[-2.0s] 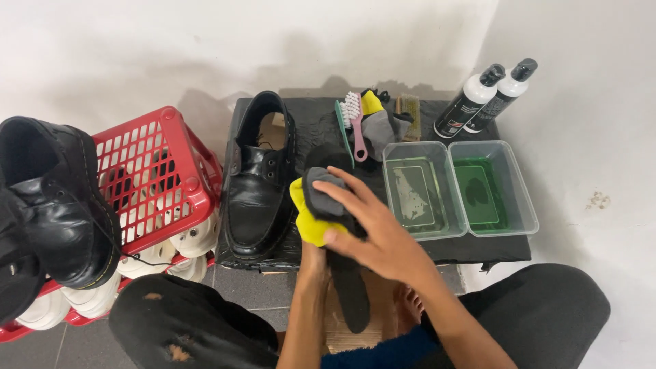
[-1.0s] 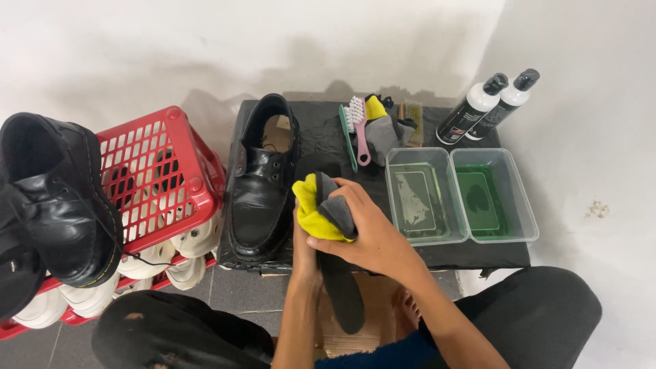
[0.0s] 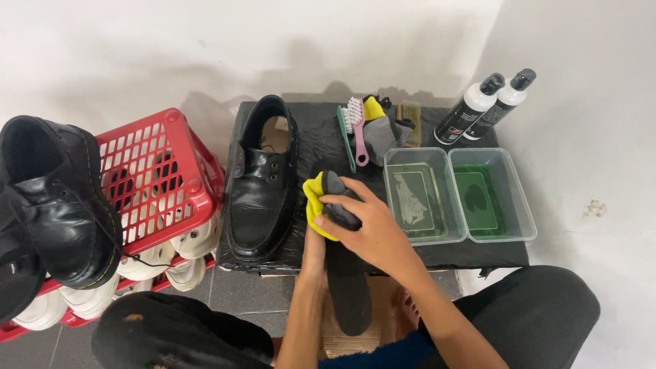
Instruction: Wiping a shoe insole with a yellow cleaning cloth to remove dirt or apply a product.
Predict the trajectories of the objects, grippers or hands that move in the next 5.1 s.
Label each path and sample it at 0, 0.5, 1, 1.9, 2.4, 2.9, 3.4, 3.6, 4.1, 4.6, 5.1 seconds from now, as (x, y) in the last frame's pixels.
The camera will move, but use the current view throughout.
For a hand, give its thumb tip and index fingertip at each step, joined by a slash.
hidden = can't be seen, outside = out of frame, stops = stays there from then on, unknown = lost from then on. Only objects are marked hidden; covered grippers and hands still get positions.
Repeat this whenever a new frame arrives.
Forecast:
black shoe insole: (342, 244) (342, 244) (327, 237) (316, 192) (364, 204) (361, 211) (349, 214) (343, 217) (354, 207) (352, 219) (336, 212)
yellow and grey cleaning cloth: (328, 203) (336, 193) (331, 221) (353, 220) (371, 174) (368, 176) (353, 192) (374, 179) (365, 177) (355, 197) (345, 222)
left hand: (309, 197)/(338, 198) (309, 195)/(337, 197) (294, 191)/(329, 193) (284, 170)/(298, 162) (317, 153)/(327, 138) (336, 185)/(357, 172) (319, 169)/(338, 166) (332, 182)/(323, 172) (319, 181)/(351, 189) (313, 189)/(341, 200) (303, 169)/(329, 185)
right hand: (315, 221)/(316, 196) (330, 215)/(327, 170) (332, 241)/(317, 208) (353, 229)/(338, 200) (361, 178)/(374, 142) (352, 186)/(367, 149) (349, 215)/(341, 182) (365, 193)/(369, 155) (349, 203)/(361, 154) (342, 224)/(349, 183) (348, 244)/(335, 211)

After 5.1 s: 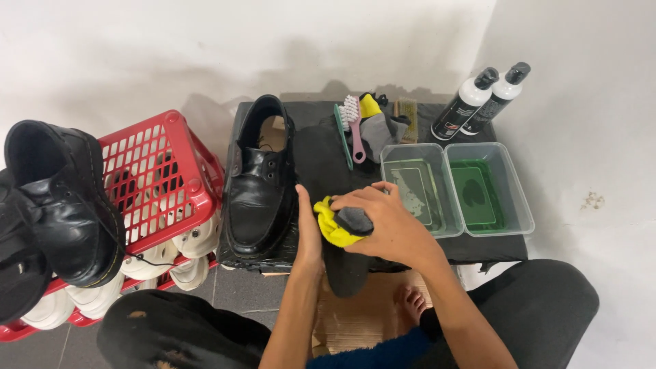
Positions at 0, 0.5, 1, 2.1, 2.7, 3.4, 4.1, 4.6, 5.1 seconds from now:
black shoe insole: (332, 211) (350, 209) (342, 221) (370, 220) (347, 210) (343, 188) (354, 201) (349, 209) (348, 206)
yellow and grey cleaning cloth: (341, 221) (358, 196) (346, 203) (379, 224) (355, 197) (358, 184) (364, 174) (345, 183) (348, 190)
left hand: (297, 169)/(325, 185) (329, 179)/(360, 193) (310, 190)/(339, 193) (349, 191)/(377, 200) (318, 186)/(346, 188) (319, 160)/(347, 168) (324, 172)/(343, 173) (319, 187)/(321, 172) (321, 184)/(328, 174)
right hand: (345, 243)/(331, 210) (347, 199)/(351, 176) (349, 239)/(334, 184) (359, 258)/(357, 201) (342, 218)/(358, 160) (354, 218)/(351, 153) (361, 206)/(360, 144) (344, 203)/(339, 159) (345, 210)/(342, 165)

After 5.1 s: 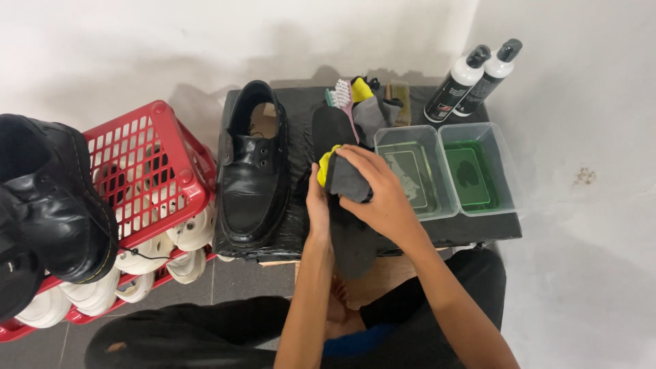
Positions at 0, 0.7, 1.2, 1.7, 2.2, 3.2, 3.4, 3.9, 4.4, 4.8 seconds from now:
black shoe insole: (343, 193) (344, 218) (338, 204) (335, 198) (333, 198) (341, 205) (348, 207) (353, 213) (354, 209) (345, 217)
yellow and grey cleaning cloth: (343, 174) (340, 190) (330, 176) (327, 171) (328, 183) (340, 186) (345, 171) (351, 164) (351, 162) (333, 186)
left hand: (315, 171)/(322, 161) (317, 191)/(326, 176) (309, 176)/(326, 166) (304, 171)/(319, 164) (308, 166)/(317, 166) (312, 168)/(332, 169) (319, 170)/(327, 158) (336, 166)/(338, 158) (323, 168)/(344, 169) (315, 175)/(335, 178)
right hand: (341, 194)/(336, 149) (332, 208)/(344, 164) (329, 197)/(325, 158) (329, 189)/(319, 151) (326, 196)/(326, 159) (336, 199)/(335, 164) (338, 188)/(343, 151) (344, 180)/(343, 147) (348, 176)/(344, 143) (333, 198)/(321, 168)

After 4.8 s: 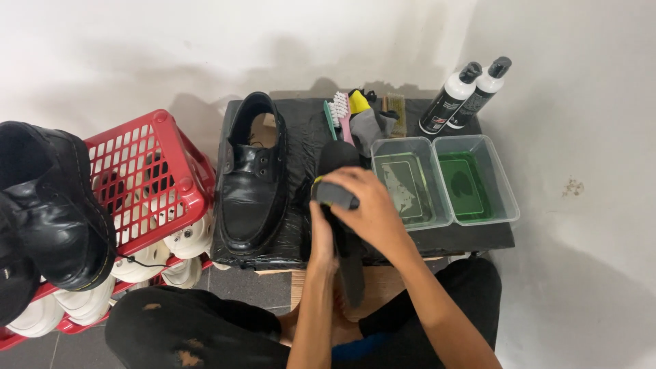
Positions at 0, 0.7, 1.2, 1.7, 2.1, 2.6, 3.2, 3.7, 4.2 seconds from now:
black shoe insole: (345, 223) (342, 224) (344, 226) (347, 221) (343, 221) (335, 217) (336, 224) (336, 221) (331, 221)
yellow and grey cleaning cloth: (334, 193) (341, 158) (348, 158) (352, 181) (346, 185) (338, 196) (336, 180) (325, 197) (334, 148)
left hand: (316, 181)/(335, 184) (323, 185)/(326, 176) (321, 191)/(354, 198) (330, 191)/(322, 161) (322, 190)/(323, 163) (309, 183)/(313, 165) (318, 189)/(316, 164) (300, 183)/(324, 180) (324, 195)/(345, 194)
right hand: (334, 205)/(323, 174) (340, 169)/(333, 141) (345, 170)/(340, 143) (334, 191)/(347, 157) (337, 183)/(341, 162) (328, 201)/(331, 176) (324, 181)/(333, 157) (320, 202)/(308, 179) (329, 144)/(325, 126)

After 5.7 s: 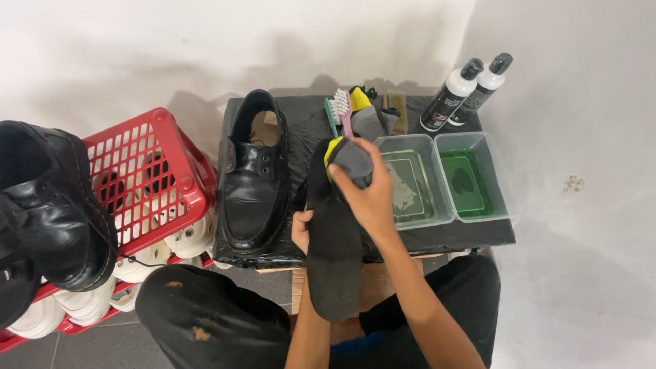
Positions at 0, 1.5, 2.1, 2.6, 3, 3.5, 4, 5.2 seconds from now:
black shoe insole: (333, 230) (345, 229) (340, 231) (337, 229) (338, 226) (327, 223) (327, 223) (348, 220)
yellow and grey cleaning cloth: (348, 163) (353, 174) (349, 177) (351, 181) (349, 173) (343, 192) (334, 204) (348, 199)
left hand: (316, 210)/(314, 211) (347, 224)/(345, 223) (326, 218)/(328, 206) (313, 212)/(319, 218) (311, 218)/(315, 212) (304, 216)/(303, 213) (299, 215)/(300, 214) (322, 208)/(326, 210)
right hand: (327, 169)/(348, 140) (329, 169)/(347, 149) (325, 171)/(346, 151) (327, 178)/(355, 153) (332, 163)/(351, 131) (323, 203)/(347, 161) (319, 225)/(327, 180) (341, 233)/(341, 178)

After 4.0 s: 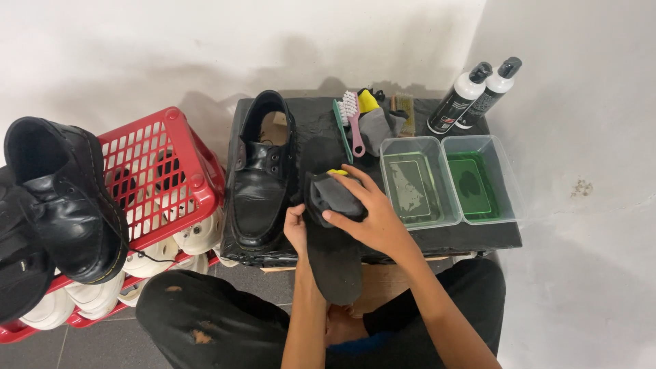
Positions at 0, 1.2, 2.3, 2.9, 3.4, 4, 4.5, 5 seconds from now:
black shoe insole: (330, 219) (350, 217) (350, 211) (342, 205) (359, 213) (343, 217) (347, 215) (355, 218)
yellow and grey cleaning cloth: (336, 196) (350, 191) (346, 179) (341, 188) (354, 156) (364, 163) (350, 189) (346, 187)
left hand: (303, 211)/(304, 210) (325, 205)/(329, 206) (304, 192)/(308, 191) (321, 194)/(321, 197) (326, 197)/(333, 200) (314, 196)/(321, 194) (320, 192)/(329, 195) (332, 177)/(347, 189)
right hand: (321, 216)/(330, 172) (343, 223)/(343, 170) (359, 202)/(350, 158) (357, 207)/(345, 165) (362, 167)/(366, 138) (360, 175)/(360, 138) (379, 247)/(354, 161) (351, 221)/(343, 178)

